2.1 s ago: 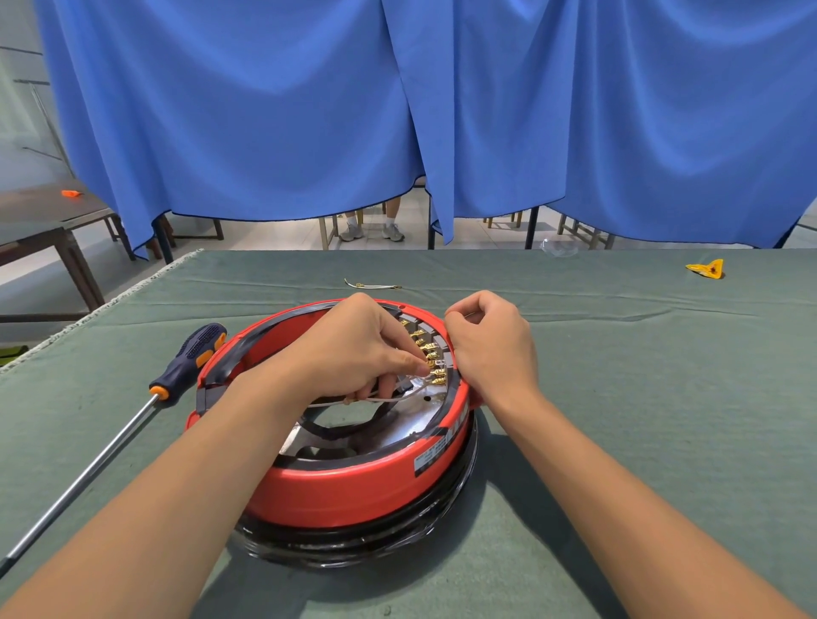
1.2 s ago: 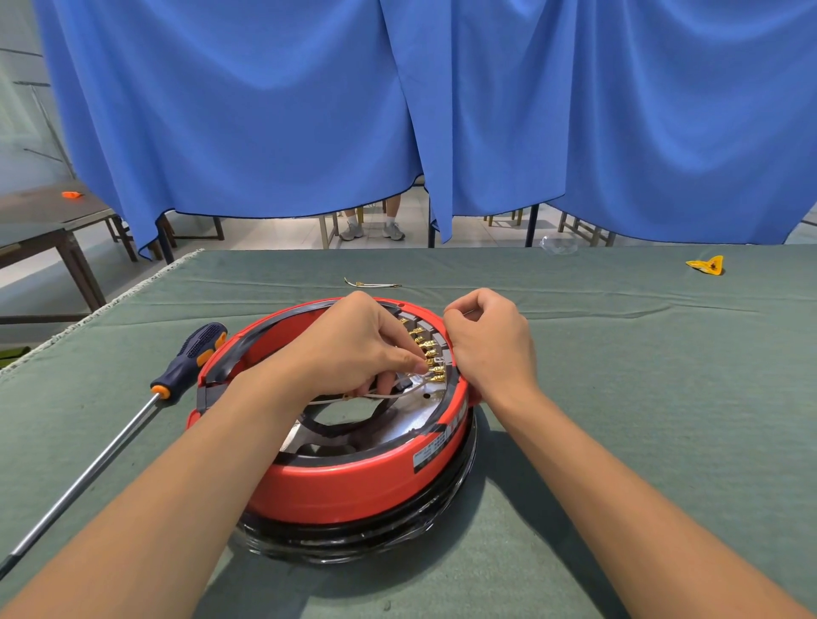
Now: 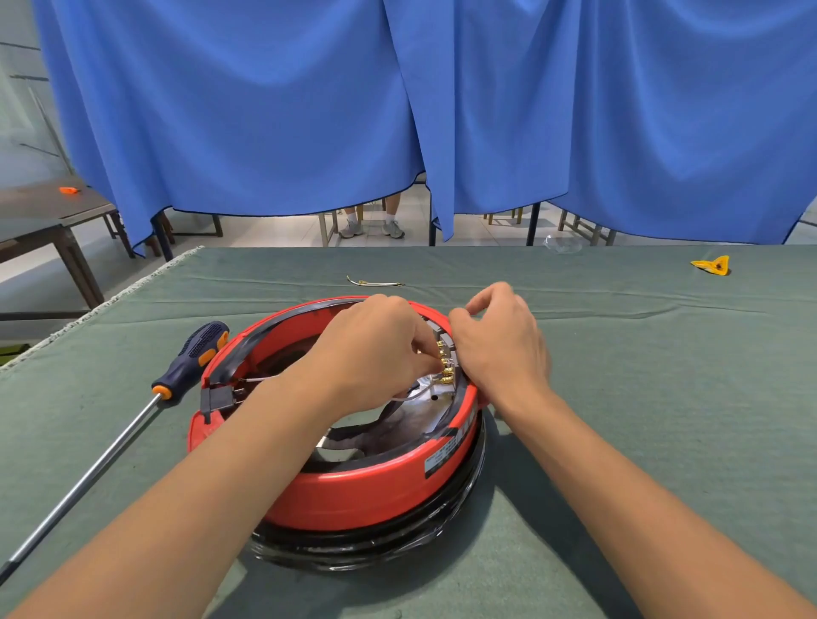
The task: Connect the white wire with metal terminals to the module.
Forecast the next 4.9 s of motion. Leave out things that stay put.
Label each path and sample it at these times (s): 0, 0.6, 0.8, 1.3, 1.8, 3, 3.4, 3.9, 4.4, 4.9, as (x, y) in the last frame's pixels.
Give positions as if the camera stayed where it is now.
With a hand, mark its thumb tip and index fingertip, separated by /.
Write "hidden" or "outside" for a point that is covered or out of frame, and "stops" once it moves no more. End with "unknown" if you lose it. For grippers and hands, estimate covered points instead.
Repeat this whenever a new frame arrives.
red round appliance housing: (341, 428) (340, 431) (341, 430) (339, 431) (341, 431) (418, 447) (425, 458) (423, 462) (455, 466) (453, 463)
long white wire with metal terminals: (403, 398) (404, 395) (404, 394) (404, 392) (402, 394) hidden hidden hidden (418, 421) (427, 428)
left hand: (441, 358)/(442, 372) (451, 347)/(453, 350) (452, 344)/(454, 344) (433, 328)/(435, 336) (432, 332)/(435, 345) (309, 387)/(306, 352) (403, 324)/(464, 290) (395, 338)/(411, 334) (354, 343)/(359, 340) (361, 342)/(368, 339)
right hand: (460, 305)/(468, 310) (464, 315)/(471, 338) (468, 320)/(467, 337) (469, 318)/(468, 331) (470, 318)/(474, 335) (480, 332)/(497, 331) (472, 347)/(478, 330) (463, 352)/(467, 322) (438, 356)/(434, 349) (394, 360)/(398, 369)

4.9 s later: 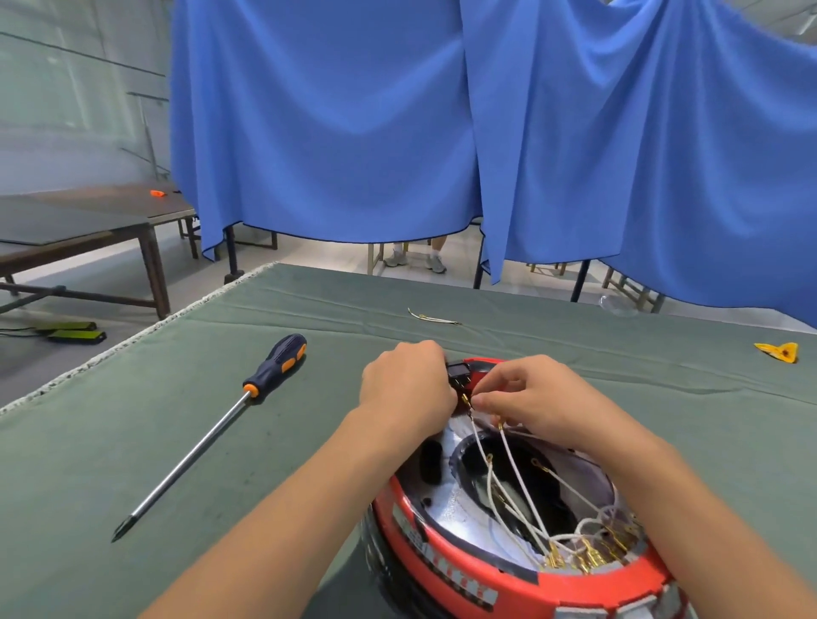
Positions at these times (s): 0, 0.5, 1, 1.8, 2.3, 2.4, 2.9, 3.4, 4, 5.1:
red round appliance housing: (511, 504) (511, 506) (507, 503) (504, 505) (506, 502) (506, 502) (506, 502) (506, 504) (452, 454) (448, 415)
long white wire with metal terminals: (488, 466) (493, 477) (492, 466) (494, 468) (492, 467) (491, 467) (489, 468) (489, 472) (482, 528) (482, 528)
left hand: (435, 375)/(440, 373) (430, 373)/(441, 373) (436, 372)/(467, 352) (435, 369)/(464, 348) (435, 370)/(463, 348) (434, 369)/(461, 350) (434, 369)/(462, 351) (435, 372)/(464, 369) (388, 353)/(427, 341) (406, 349)/(444, 336)
right hand: (465, 396)/(470, 405) (458, 409)/(468, 418) (464, 389)/(471, 411) (469, 392)/(469, 405) (468, 392)/(469, 407) (465, 391)/(467, 406) (462, 390)/(467, 407) (461, 386)/(473, 404) (468, 305)/(468, 319) (442, 333)/(457, 328)

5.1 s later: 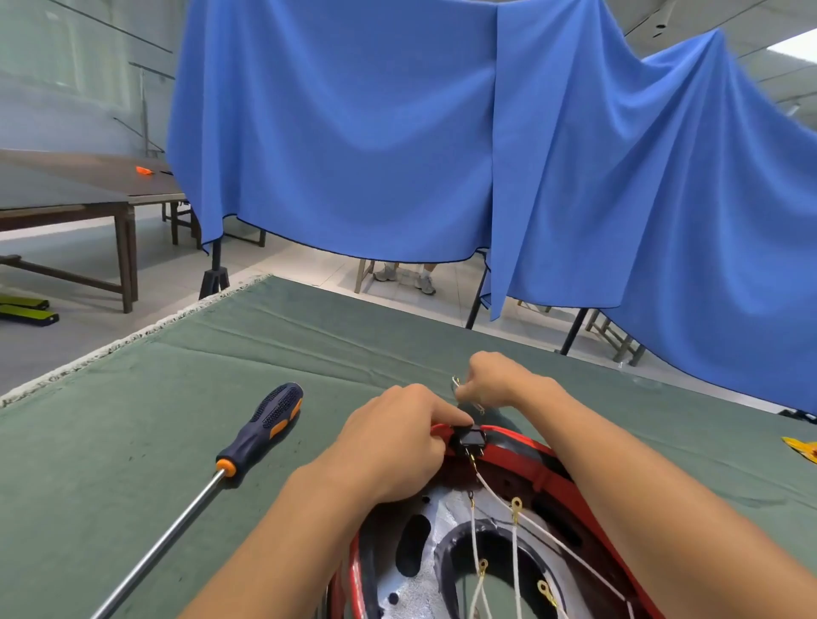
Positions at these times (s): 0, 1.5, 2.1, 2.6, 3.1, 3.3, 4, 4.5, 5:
red round appliance housing: (492, 542) outside outside outside outside outside outside outside outside
short white wire with metal terminals: (457, 384) (635, 466) (571, 485) (577, 497) (610, 530) (601, 528) outside outside (551, 529)
left hand: (435, 431)/(482, 417) (520, 526)/(574, 521) (489, 455)/(515, 476) (510, 461)/(520, 495) (609, 521)/(600, 543) (586, 501)/(591, 519) (620, 485)/(643, 493) (546, 491)/(547, 479) (457, 501)/(451, 521)
right hand: (459, 392)/(481, 392) (635, 471)/(640, 498) (585, 491)/(593, 516) (589, 496)/(596, 523) (602, 514)/(610, 543) (588, 531)/(606, 553) (633, 477)/(619, 528) (588, 535)/(609, 597) (558, 528)/(565, 564)

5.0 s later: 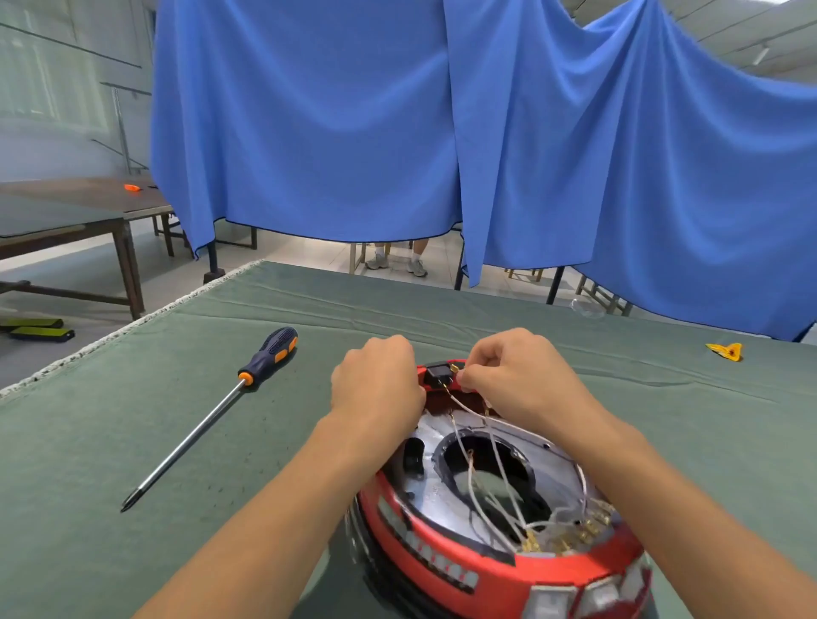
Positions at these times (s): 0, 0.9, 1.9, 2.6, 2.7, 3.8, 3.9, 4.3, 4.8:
red round appliance housing: (495, 498) (501, 494) (501, 496) (499, 496) (500, 497) (443, 479) (441, 474) (451, 454) (448, 465)
short white wire with metal terminals: (458, 371) (452, 399) (444, 393) (438, 391) (437, 390) (392, 428) stops
left hand: (404, 372)/(398, 380) (414, 377)/(440, 365) (413, 377)/(437, 358) (413, 379)/(441, 365) (413, 379)/(440, 365) (437, 361)/(445, 359) (431, 361)/(445, 359) (428, 361)/(452, 352) (427, 366)/(450, 351)
right hand: (463, 371)/(466, 389) (459, 381)/(452, 393) (455, 379)/(452, 392) (446, 374)/(450, 382) (442, 380)/(453, 391) (534, 375)/(521, 397) (541, 384)/(536, 395) (495, 394)/(502, 400) (536, 331)/(539, 339)

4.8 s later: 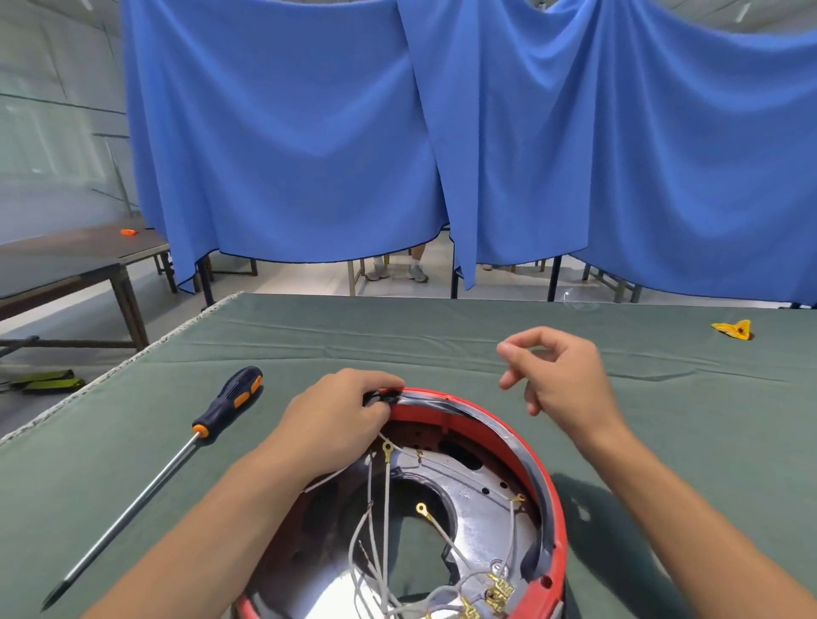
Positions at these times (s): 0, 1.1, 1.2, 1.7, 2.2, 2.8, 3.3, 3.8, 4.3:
red round appliance housing: (406, 514) (417, 532) (419, 534) (426, 551) (418, 555) (415, 560) (418, 559) (415, 556) (386, 501)
short white wire with metal terminals: hidden (395, 423) (395, 425) (370, 424) (373, 441) (369, 439) (372, 437) (366, 433) (349, 410)
left hand: (384, 399)/(411, 378) (359, 397)/(374, 395) (366, 399)/(376, 399) (361, 397)/(374, 395) (359, 395)/(373, 394) (358, 396)/(374, 398) (357, 395)/(372, 395) (347, 408)/(366, 406) (291, 415)/(282, 428)
right hand: (500, 345)/(503, 355) (398, 425)/(403, 432) (399, 431)/(405, 436) (384, 424)/(387, 434) (384, 433)/(388, 441) (378, 433)/(381, 439) (378, 424)/(384, 426) (368, 423)/(391, 431) (432, 401)/(443, 419)

